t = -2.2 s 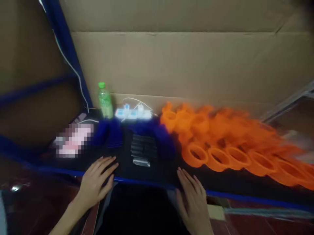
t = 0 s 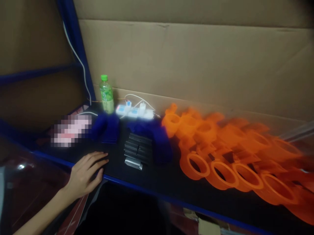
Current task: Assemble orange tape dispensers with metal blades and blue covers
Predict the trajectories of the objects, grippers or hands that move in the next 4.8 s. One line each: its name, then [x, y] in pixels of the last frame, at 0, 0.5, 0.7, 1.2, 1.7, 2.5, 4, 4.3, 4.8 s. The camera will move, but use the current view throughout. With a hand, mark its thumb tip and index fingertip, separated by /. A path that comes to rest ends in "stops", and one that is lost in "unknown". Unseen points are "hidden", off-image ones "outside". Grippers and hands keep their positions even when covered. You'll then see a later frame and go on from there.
orange tape dispenser body: hidden hidden hidden [110, 175] [103, 177] [108, 181] [106, 182] [105, 185] [102, 189]
left hand: [100, 167]/[108, 161] [100, 166]/[107, 161] [103, 170]/[111, 164] [103, 157]/[116, 144] [108, 147]/[117, 147] [113, 151]/[121, 150] [115, 155]/[123, 150] stops

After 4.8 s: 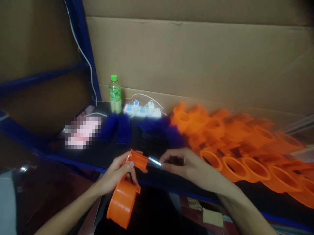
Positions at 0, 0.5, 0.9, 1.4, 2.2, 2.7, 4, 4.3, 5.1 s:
orange tape dispenser body: [126, 191] [130, 197] [134, 201] [130, 191] [136, 187] [141, 196] [135, 196] [133, 198] [123, 185]
serrated metal blade: [155, 161] [151, 162] [147, 163] [137, 150] [137, 148] [141, 154] [138, 153] [136, 155] [128, 144]
black plastic strip: hidden hidden hidden hidden hidden [143, 158] [137, 158] [135, 160] [128, 148]
left hand: [134, 159]/[142, 152] [140, 166]/[145, 161] [145, 173]/[146, 172] [137, 157]/[141, 157] [138, 155]/[141, 154] [146, 164]/[146, 161] [140, 164]/[142, 159] [139, 166]/[141, 159] [127, 147]/[138, 157]
right hand: [160, 164]/[159, 167] [157, 161]/[156, 165] [154, 160]/[154, 165] [161, 145]/[157, 143] [164, 153]/[160, 147] [149, 163]/[143, 157] [149, 167]/[137, 160] [149, 170]/[137, 165] [149, 124]/[143, 123]

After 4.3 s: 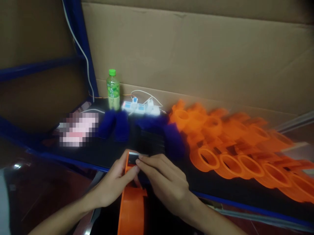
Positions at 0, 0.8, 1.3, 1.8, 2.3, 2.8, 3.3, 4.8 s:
orange tape dispenser body: [132, 197] [122, 184] [127, 179] [130, 184] [132, 190] [133, 193] [132, 197] [129, 198]
serrated metal blade: [135, 153] [127, 142] [122, 139] [123, 142] [125, 146] [126, 149] [126, 152] hidden
black plastic strip: [134, 159] [127, 146] [124, 142] [125, 145] [126, 150] [127, 154] [127, 157] hidden
small blue side cap: hidden [142, 123] [141, 137] [133, 148] [134, 152] [137, 156] [138, 161] [136, 166]
left hand: [138, 165]/[140, 157] [126, 145]/[137, 156] [123, 141]/[130, 143] [126, 145]/[127, 145] [129, 151]/[126, 147] [134, 158]/[129, 149] [134, 163]/[130, 150] [132, 159]/[135, 147]
right hand: [148, 169]/[136, 164] [148, 121]/[142, 121] [143, 138]/[138, 132] [140, 154]/[132, 144] [141, 164]/[136, 149] [143, 171]/[139, 156] [143, 176]/[140, 161] [173, 141]/[173, 128]

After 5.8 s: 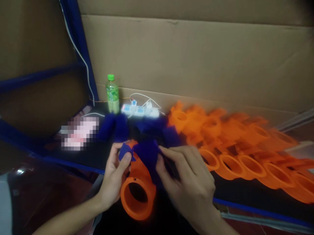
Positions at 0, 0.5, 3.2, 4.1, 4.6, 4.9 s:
orange tape dispenser body: [138, 184] [142, 185] hidden hidden hidden [289, 148]
orange tape dispenser body: [277, 140] [277, 140] [277, 140] [277, 140] [282, 123] [285, 116]
small blue side cap: [126, 153] [127, 159] hidden hidden hidden hidden
blue plastic cover: [148, 157] [149, 168] hidden hidden hidden hidden
left hand: [130, 152]/[128, 147] [131, 158]/[127, 147] [124, 150]/[124, 144] stops
right hand: [162, 155]/[160, 150] [143, 176]/[147, 165] unknown

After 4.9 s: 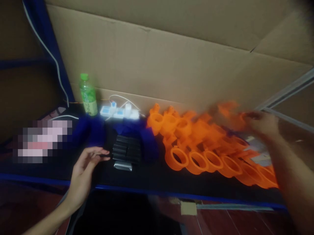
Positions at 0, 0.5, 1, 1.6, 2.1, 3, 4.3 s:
orange tape dispenser body: [233, 116] [115, 160] [101, 161] [100, 166] [101, 171] [103, 182] [97, 172]
serrated metal blade: hidden hidden hidden [120, 166] [126, 143] [124, 148] [101, 137]
left hand: [99, 153]/[101, 149] [97, 155]/[110, 133] [97, 137]/[105, 133] [100, 140]/[107, 137] [106, 145]/[114, 142] [113, 154]/[118, 150] [100, 142]/[106, 140]
right hand: [243, 113]/[245, 116] [131, 149]/[120, 147] [130, 167]/[126, 167] [130, 166]/[127, 166] [129, 144]/[131, 146] [129, 145]/[130, 150] [125, 146]/[123, 144]

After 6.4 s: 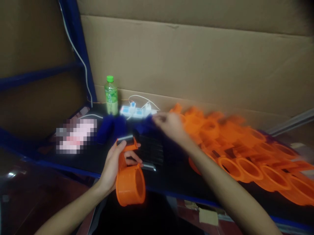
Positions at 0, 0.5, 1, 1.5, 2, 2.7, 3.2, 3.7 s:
orange tape dispenser body: [130, 175] [130, 179] [132, 184] [131, 184] [134, 181] [138, 175] [141, 176] [140, 171]
small blue side cap: [151, 121] [132, 141] [135, 146] [132, 148] [131, 143] [119, 147] [122, 148] [119, 149]
blue plastic cover: hidden hidden hidden hidden [171, 137] [171, 137] [171, 135] [144, 154]
left hand: [126, 140]/[135, 143] [125, 140]/[132, 148] [127, 145]/[130, 149] [128, 146]/[128, 148] [123, 141]/[128, 137] [120, 141]/[129, 132] [124, 141]/[132, 133] [123, 144]/[129, 137]
right hand: [154, 118]/[152, 117] [139, 148]/[134, 141] [144, 157]/[137, 149] [141, 162]/[130, 151] [138, 185]/[139, 147] [176, 138]/[180, 136] [182, 134]/[184, 136] [148, 163]/[152, 160]

